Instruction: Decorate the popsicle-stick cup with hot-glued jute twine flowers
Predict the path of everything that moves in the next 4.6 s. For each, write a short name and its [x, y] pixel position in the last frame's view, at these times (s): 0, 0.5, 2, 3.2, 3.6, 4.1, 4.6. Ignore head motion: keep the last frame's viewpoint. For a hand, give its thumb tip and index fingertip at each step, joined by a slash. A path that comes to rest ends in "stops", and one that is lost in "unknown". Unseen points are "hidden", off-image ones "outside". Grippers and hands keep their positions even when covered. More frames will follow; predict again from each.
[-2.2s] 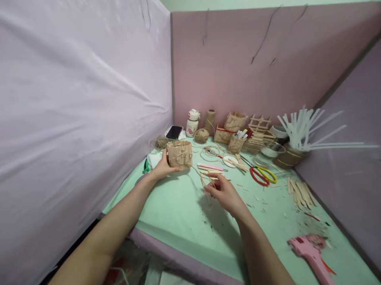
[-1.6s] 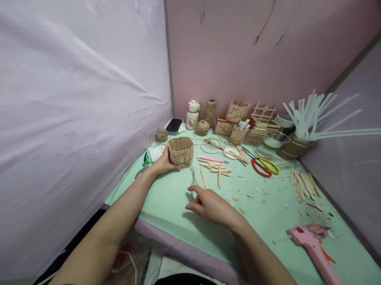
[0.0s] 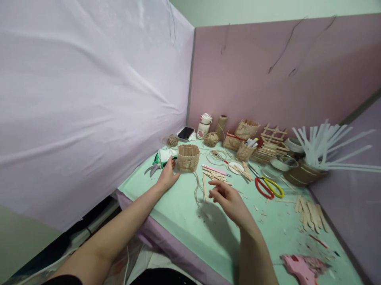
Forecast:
popsicle-stick cup with flowers: [188, 158] [188, 158] [188, 156] [192, 160] [190, 157] [199, 170] [199, 176]
length of jute twine: [198, 192] [198, 192] [198, 184] [206, 186] [218, 177] [211, 185] [212, 189]
left hand: [180, 173]/[173, 156] [180, 173]/[173, 156] [189, 172]/[175, 148] [191, 169]/[185, 156] [189, 167]/[184, 156] [202, 180]/[201, 169] [202, 185]/[200, 173]
right hand: [212, 191]/[209, 187] [204, 187]/[203, 189] [199, 192]/[196, 194] [207, 187]/[208, 183] [230, 179]/[234, 177] [210, 186]/[210, 184] [212, 188]/[210, 190]

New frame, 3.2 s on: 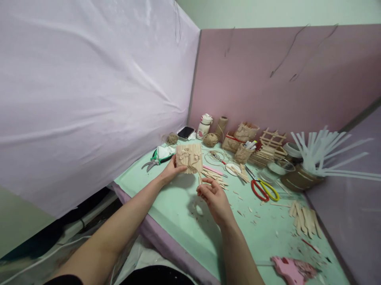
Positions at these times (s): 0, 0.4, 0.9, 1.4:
popsicle-stick cup with flowers: [189, 158] [187, 156] [194, 168] [195, 173]
length of jute twine: [200, 183] [213, 175] [204, 182] [204, 186]
left hand: [187, 167]/[183, 154] [185, 164]/[181, 154] [196, 177]/[197, 168] [196, 182]/[196, 171]
right hand: [201, 184]/[202, 181] [224, 178]/[229, 177] [204, 183]/[204, 181] [206, 185]/[203, 187]

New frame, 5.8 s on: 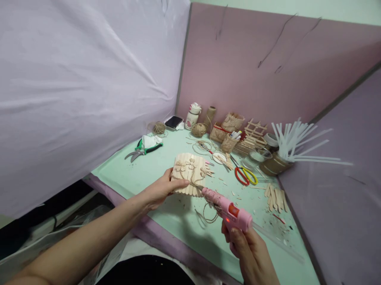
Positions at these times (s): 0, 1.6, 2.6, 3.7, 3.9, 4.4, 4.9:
popsicle-stick cup with flowers: [189, 174] [188, 172] [195, 179] [193, 180] [191, 178] [171, 153] [170, 149]
length of jute twine: [209, 212] [211, 201] [219, 210] [218, 207] [217, 206] [194, 173] [191, 170]
pink hot glue gun: [230, 213] [267, 250] stops
left hand: [189, 180]/[186, 167] [189, 178]/[188, 169] [194, 186]/[194, 172] [191, 183]/[195, 175] [187, 179]/[192, 173] [169, 165]/[170, 147] [168, 162]/[164, 142]
right hand: [231, 224]/[220, 232] [265, 241]/[269, 222] [217, 211]/[215, 197] [212, 215]/[218, 197] [219, 218]/[229, 201] [213, 185]/[213, 192] [234, 171]/[235, 173]

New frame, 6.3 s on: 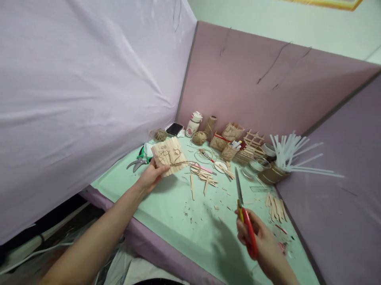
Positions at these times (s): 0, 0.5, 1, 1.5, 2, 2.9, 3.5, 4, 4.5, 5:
popsicle-stick cup with flowers: [170, 156] [177, 167] [182, 174] [185, 177] [188, 181] [186, 170] [175, 161] [177, 161] [180, 162] [184, 167]
length of jute twine: [195, 168] [206, 182] [206, 181] [210, 204] [215, 206] [205, 210] stops
pink hot glue gun: [280, 265] [280, 265] [280, 265] [280, 265] [280, 265] [280, 265] [280, 265] [280, 265] [279, 265] [284, 250]
red and yellow scissors: [245, 219] [212, 226] [216, 228] [221, 229] [225, 233] [216, 186] [239, 186] [246, 192] stops
left hand: [170, 165]/[165, 152] [176, 178]/[170, 161] [183, 186]/[176, 165] [186, 187]/[181, 168] [189, 191]/[182, 171] [187, 184]/[178, 158] [174, 173]/[169, 151] [170, 166]/[174, 159] [176, 167]/[178, 163] [184, 177]/[182, 160]
right hand: [237, 216]/[235, 214] [211, 236]/[203, 233] [204, 240]/[210, 234] [208, 243]/[218, 236] [209, 237]/[225, 245] [202, 183]/[212, 189] [237, 188]/[242, 191] [262, 222]/[268, 220] [271, 268]/[279, 274] [275, 257]/[256, 241]

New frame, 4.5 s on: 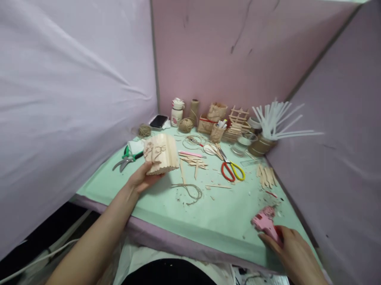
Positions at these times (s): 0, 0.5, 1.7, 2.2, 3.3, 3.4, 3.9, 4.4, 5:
popsicle-stick cup with flowers: [161, 154] [164, 157] [171, 171] [171, 171] [169, 166] [168, 165] [168, 162] [187, 178] [190, 179]
pink hot glue gun: [266, 225] [259, 213] [219, 218] [221, 219] [208, 218] [218, 214] [264, 222] stops
left hand: [155, 159]/[161, 155] [163, 167]/[164, 151] [167, 191]/[170, 167] [166, 192]/[170, 165] [174, 185]/[156, 155] [172, 180]/[156, 155] [170, 170]/[165, 157] [190, 187]/[180, 168] [191, 187]/[186, 170]
right hand: [261, 229]/[269, 232] [255, 220]/[240, 210] [225, 230]/[206, 225] [225, 231]/[208, 226] [209, 227]/[207, 225] [220, 224]/[218, 217] [262, 225]/[273, 228] [206, 193]/[202, 192] [212, 199]/[204, 196]

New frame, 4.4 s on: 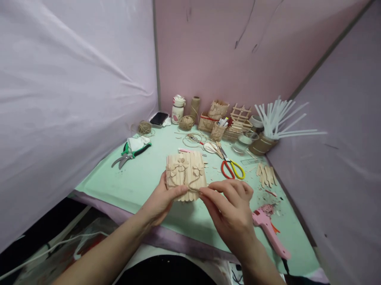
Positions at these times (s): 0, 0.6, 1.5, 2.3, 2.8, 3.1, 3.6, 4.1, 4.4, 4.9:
popsicle-stick cup with flowers: [186, 176] [189, 178] [187, 175] [162, 146] [161, 150] [164, 152] [166, 152] [164, 155] stops
length of jute twine: hidden hidden hidden [182, 192] [257, 139] [214, 152] [207, 158] [208, 155] [196, 173] [193, 187]
left hand: [188, 185]/[180, 166] [190, 186]/[185, 168] [189, 181]/[184, 164] [160, 154]/[161, 142] [161, 163]/[157, 140] [164, 166]/[161, 143] [166, 168]/[158, 136] [152, 170]/[141, 147] [172, 188]/[170, 168] [186, 199]/[189, 205]
right hand: [205, 191]/[200, 191] [210, 198]/[203, 195] [209, 208]/[215, 189] [182, 192]/[175, 180] [271, 129]/[269, 129] [221, 160]/[218, 157] [211, 152]/[212, 154] [220, 149]/[224, 152] [212, 163]/[217, 166] [243, 171]/[252, 173]

